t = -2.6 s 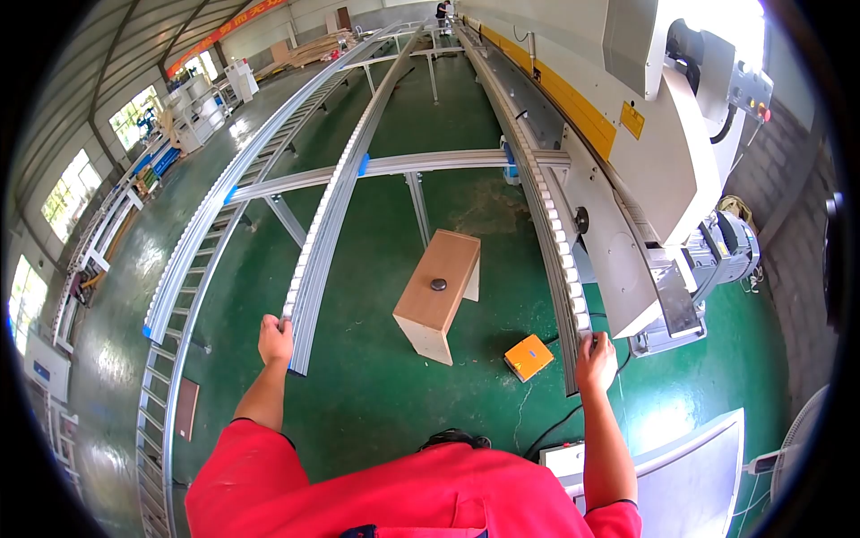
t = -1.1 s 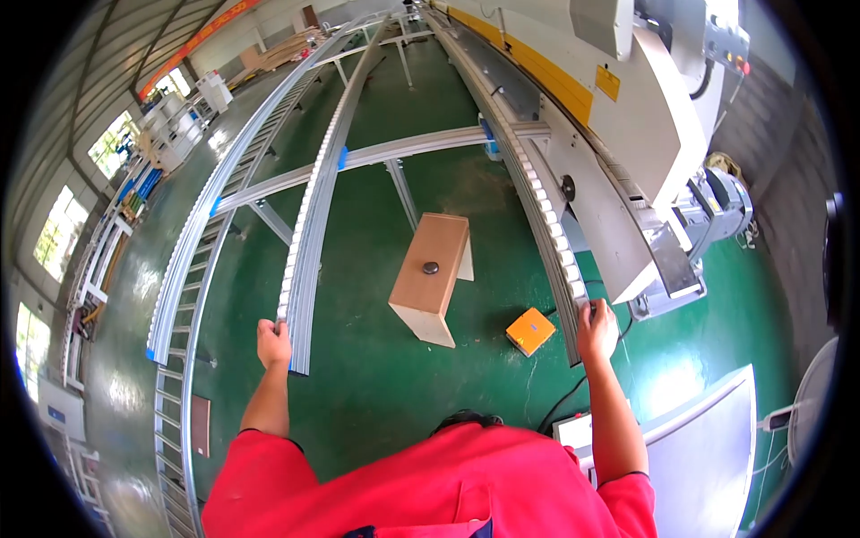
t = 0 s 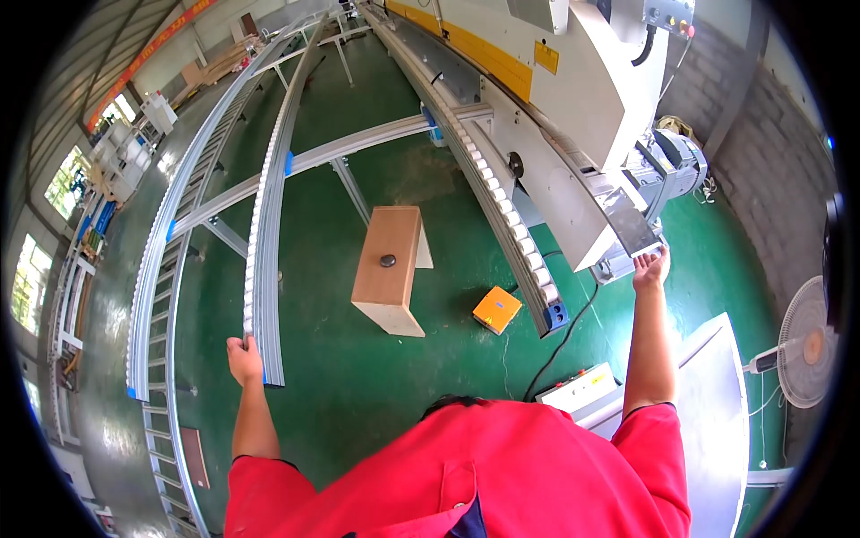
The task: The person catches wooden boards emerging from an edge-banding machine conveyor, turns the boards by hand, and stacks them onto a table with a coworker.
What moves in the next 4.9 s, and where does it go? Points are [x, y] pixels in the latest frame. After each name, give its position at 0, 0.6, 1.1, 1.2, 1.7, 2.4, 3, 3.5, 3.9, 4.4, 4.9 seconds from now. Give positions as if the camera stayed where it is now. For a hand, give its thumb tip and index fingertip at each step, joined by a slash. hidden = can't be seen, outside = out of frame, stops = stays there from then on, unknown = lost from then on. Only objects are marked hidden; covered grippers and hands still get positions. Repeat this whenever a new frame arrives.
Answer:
long narrow pale laminated wooden board: hidden hidden hidden hidden [583, 157] [583, 157] [614, 192] [665, 264] [681, 312] [494, 319] [453, 349]

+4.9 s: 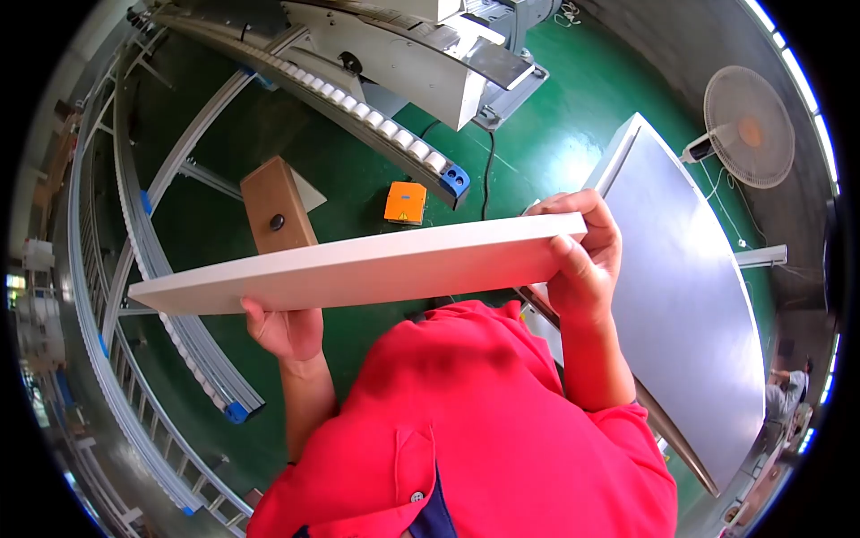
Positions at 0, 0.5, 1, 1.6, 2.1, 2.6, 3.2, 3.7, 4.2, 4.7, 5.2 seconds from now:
long narrow pale laminated wooden board: [374, 269] [344, 277] [357, 264] [370, 267] [362, 245] [281, 196] [340, 207] [396, 199] [431, 155] [452, 154] [431, 177]
left hand: [240, 309]/[251, 264] [244, 288]/[247, 254] [257, 272]/[278, 235] [280, 254]/[302, 223] [287, 240]/[307, 216] [380, 228]/[371, 210] [405, 258]/[388, 221] [405, 266]/[391, 243] [400, 279]/[393, 274] [396, 289]/[391, 280] [396, 302]/[386, 289]
right hand: [552, 243]/[553, 213] [556, 262]/[573, 213] [578, 192]/[565, 178] [575, 193]/[564, 180] [567, 202]/[545, 181] [406, 202]/[400, 165] [371, 212]/[376, 175] [413, 148]/[409, 114] [501, 59]/[481, 38] [517, 91]/outside [491, 111]/[541, 12]

